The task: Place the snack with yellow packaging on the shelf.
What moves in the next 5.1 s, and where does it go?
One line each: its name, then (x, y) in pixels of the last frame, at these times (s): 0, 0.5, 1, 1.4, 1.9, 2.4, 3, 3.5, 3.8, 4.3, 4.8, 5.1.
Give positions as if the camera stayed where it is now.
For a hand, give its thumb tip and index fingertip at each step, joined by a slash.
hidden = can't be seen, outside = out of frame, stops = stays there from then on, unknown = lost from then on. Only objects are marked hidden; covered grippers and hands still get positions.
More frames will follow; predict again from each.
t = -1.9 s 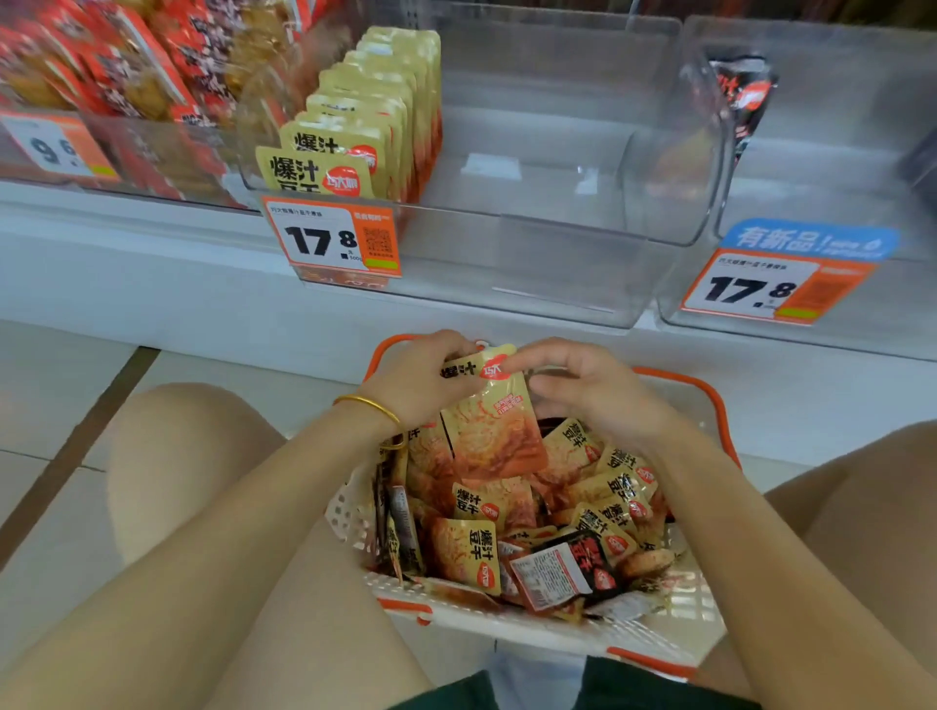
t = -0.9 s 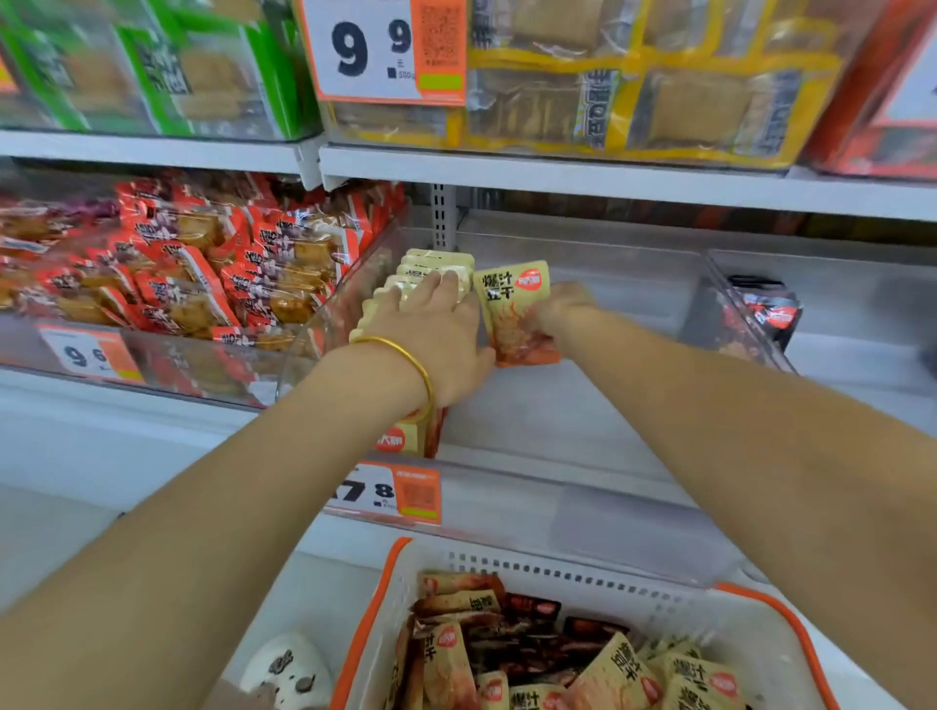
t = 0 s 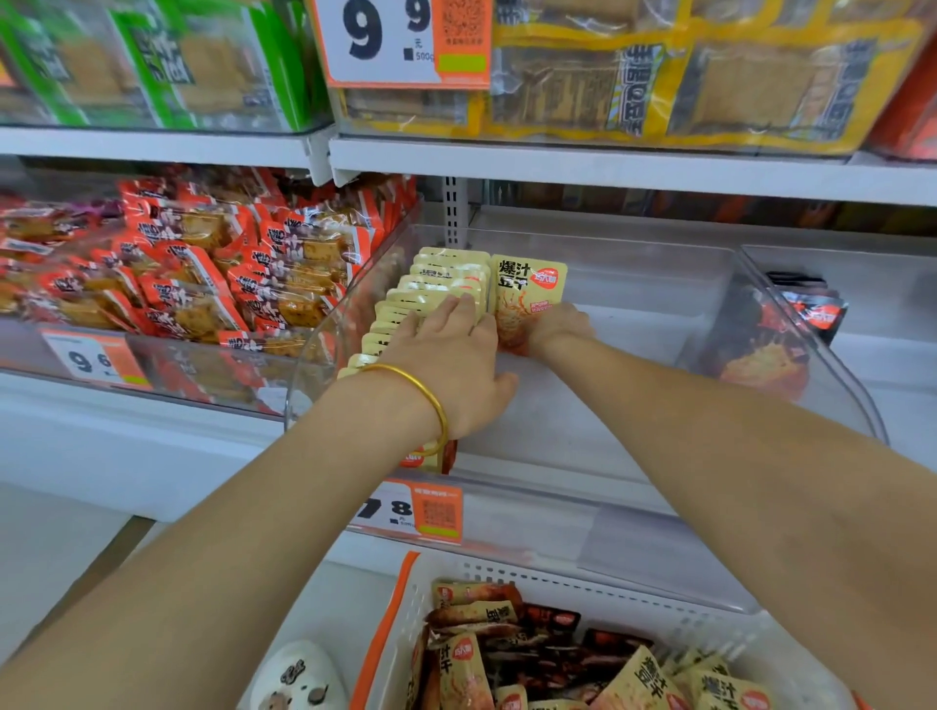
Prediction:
yellow dried tofu snack packet: (527, 300) (522, 300) (509, 286) (509, 286) (509, 286) (509, 286) (509, 286) hidden hidden hidden hidden hidden
yellow dried tofu snack packet: outside outside outside outside outside (682, 451) (538, 324) (522, 312) (523, 309) (515, 311) stops
left hand: (513, 364)/(490, 303) (564, 392)/(541, 308) (521, 687)/(517, 637) (525, 679)/(523, 650) (570, 696)/(572, 676) (511, 370)/(518, 366) (509, 373)/(484, 303) (508, 374)/(486, 306) (511, 383)/(490, 310) outside/(562, 643) (524, 699)/(525, 666) outside
right hand: (521, 317)/(549, 314) (538, 308)/(551, 325) (601, 692)/(596, 693) outside (623, 681)/(613, 659) (680, 427)/(645, 408) (525, 339)/(542, 328) (520, 318)/(558, 305) (511, 323)/(559, 314) (636, 663)/(646, 679) outside outside

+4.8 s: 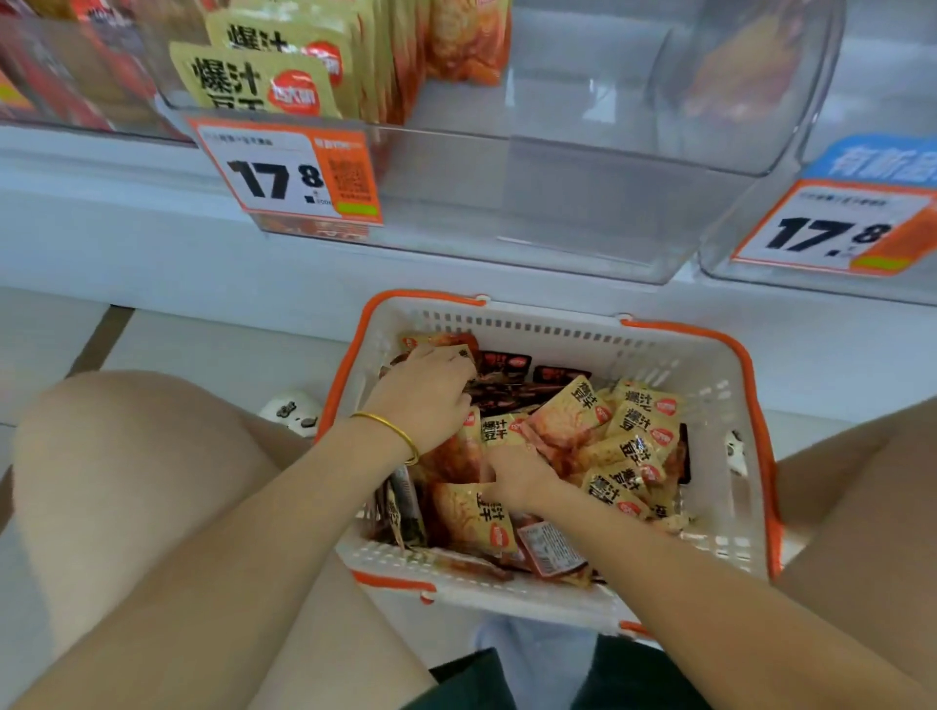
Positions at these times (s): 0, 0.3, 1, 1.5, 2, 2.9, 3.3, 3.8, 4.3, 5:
yellow dried tofu snack packet: (476, 520) (502, 458) (530, 280) outside outside outside stops
yellow dried tofu snack packet: hidden (468, 525) (468, 525) (468, 525) (468, 525) (468, 525) (469, 524) (502, 460) (481, 409) outside
left hand: (464, 386)/(469, 370) (497, 426)/(498, 397) (488, 226)/(491, 241) outside outside (448, 323)/(468, 291) (462, 370)/(473, 355) (457, 391)/(439, 422) (483, 380)/(489, 360) outside
right hand: (484, 487)/(495, 492) (501, 407)/(502, 409) (533, 311)/(511, 265) (485, 41)/(491, 15) (469, 38)/(490, 49) (525, 210)/(527, 192) (469, 503)/(488, 500) (522, 426)/(526, 439) (514, 371)/(521, 363) outside

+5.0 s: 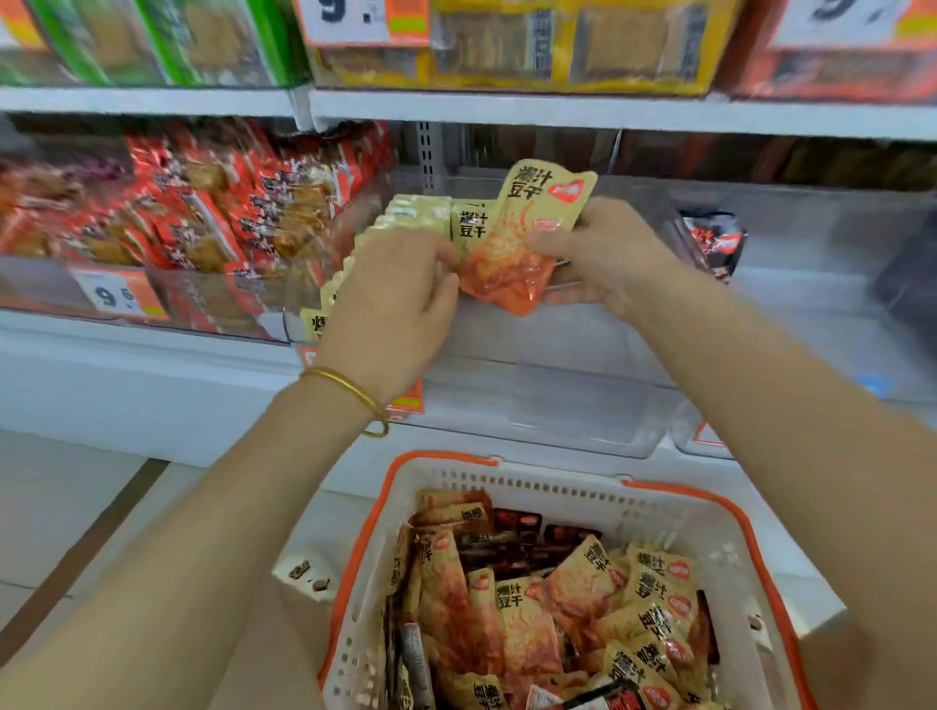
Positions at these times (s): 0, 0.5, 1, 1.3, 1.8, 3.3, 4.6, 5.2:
yellow dried tofu snack packet: (524, 237) (489, 254) (485, 251) (482, 251) (482, 251) (482, 251) hidden hidden
yellow dried tofu snack packet: hidden hidden hidden hidden (487, 633) (548, 419) (482, 251) (479, 258)
left hand: (450, 273)/(455, 275) (457, 301)/(440, 302) (462, 297)/(449, 295) (470, 334)/(482, 307) (461, 502)/(460, 498) (488, 359)/(486, 373) (458, 304)/(452, 286) (460, 485)/(462, 490)
right hand: (525, 243)/(525, 234) (495, 262)/(509, 255) (476, 263)/(521, 247) (508, 256)/(531, 237) (477, 614)/(470, 610) (575, 442)/(551, 437) (489, 270)/(515, 267) (467, 618)/(460, 612)

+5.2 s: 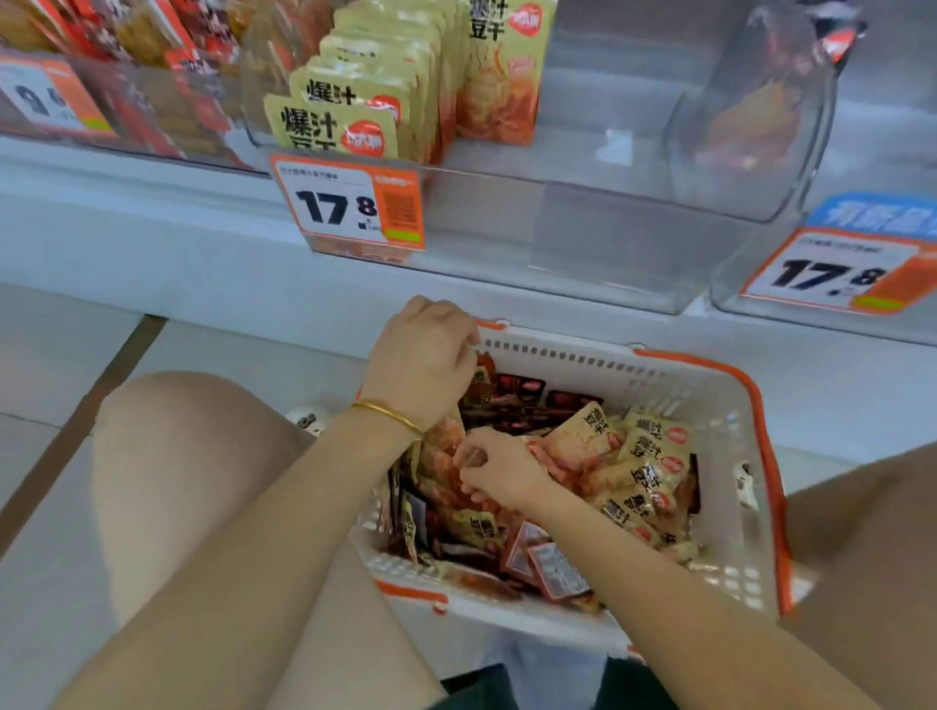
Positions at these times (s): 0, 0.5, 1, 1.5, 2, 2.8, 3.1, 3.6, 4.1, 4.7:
yellow dried tofu snack packet: hidden (439, 504) (512, 436) (534, 298) (519, 102) (501, 86) (491, 77) stops
yellow dried tofu snack packet: hidden (479, 553) (479, 553) (479, 553) (479, 553) (479, 553) (479, 553) (479, 555) (518, 439) (613, 196)
left hand: (464, 341)/(465, 350) (462, 348)/(471, 355) (523, 403)/(517, 400) (511, 236)/(510, 266) (459, 104)/(440, 118) (450, 110)/(449, 98) (462, 233)/(484, 212) (450, 357)/(468, 356) (494, 359)/(482, 350) (540, 97)/(538, 92)
right hand: (466, 471)/(458, 466) (451, 482)/(437, 475) (540, 388)/(534, 370) (573, 307)/(534, 293) (507, 123)/(518, 98) (502, 91)/(537, 96) (545, 84)/(600, 53) (467, 524)/(466, 514) (516, 422)/(522, 416) (614, 174)/(576, 178)

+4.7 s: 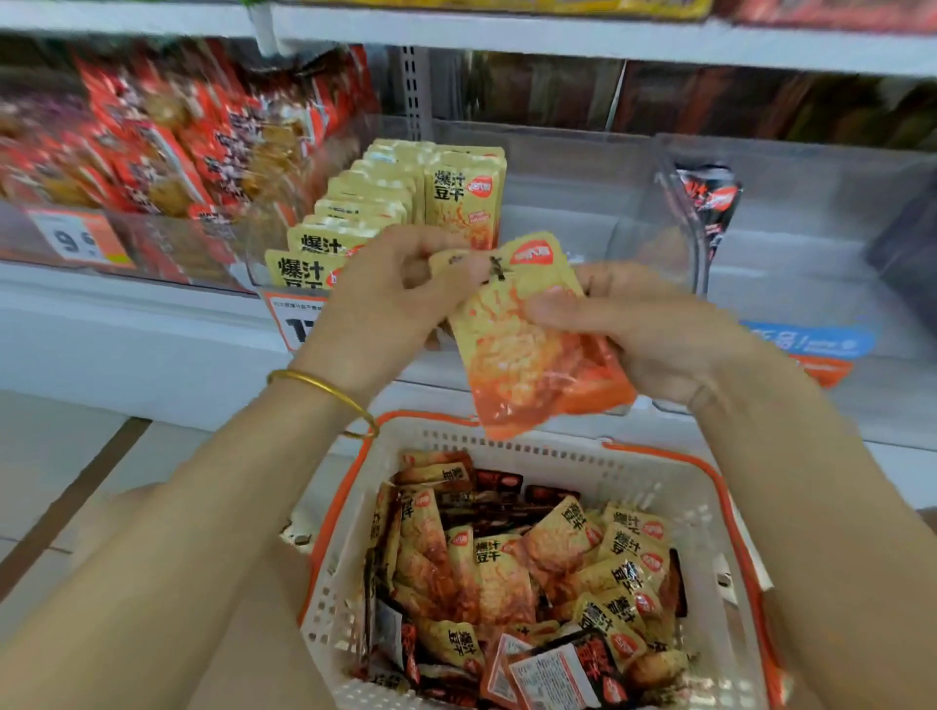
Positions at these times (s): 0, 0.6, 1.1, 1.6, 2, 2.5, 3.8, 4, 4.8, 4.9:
yellow dried tofu snack packet: (530, 334) (477, 236) (460, 224) (456, 222) (456, 222) (456, 222) (456, 222) (456, 222) hidden hidden
yellow dried tofu snack packet: (561, 536) (561, 536) (561, 536) (561, 536) (561, 536) (571, 524) (459, 498) (475, 334) (457, 227) (455, 228)
left hand: (479, 255)/(477, 251) (429, 258)/(412, 255) (429, 257)/(414, 253) (433, 354)/(448, 343) (451, 460)/(454, 463) (472, 457)/(472, 467) (427, 395)/(397, 443) (359, 249)/(363, 275) (417, 264)/(403, 259) (418, 263)/(404, 258)
right hand: (531, 316)/(507, 316) (470, 237)/(491, 235) (440, 241)/(481, 232) (473, 254)/(503, 227) (504, 487)/(492, 481) (562, 547)/(536, 521) (469, 499)/(450, 493) (495, 320)/(476, 338) (450, 247)/(466, 251) (448, 248)/(463, 252)

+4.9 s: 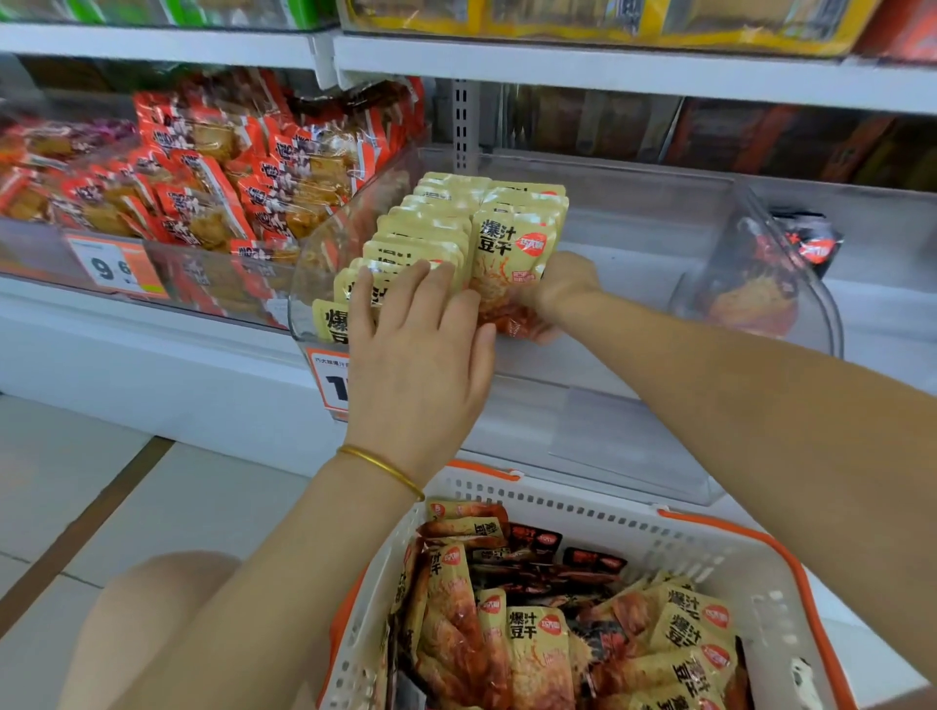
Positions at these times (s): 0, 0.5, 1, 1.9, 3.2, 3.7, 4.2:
yellow dried tofu snack packet: (539, 656) (539, 656) (539, 656) (526, 656) (555, 245) (513, 268) (514, 266)
left hand: (481, 322)/(461, 312) (498, 384)/(498, 362) (518, 557)/(520, 547) (510, 564)/(515, 552) (478, 312)/(468, 291) (488, 327)/(473, 314) (493, 352)/(497, 332)
right hand: (501, 293)/(516, 297) (554, 268)/(594, 268) (561, 651)/(563, 652) (535, 668)/(528, 651) (538, 283)/(545, 256) (484, 297)/(511, 286) (541, 273)/(574, 255)

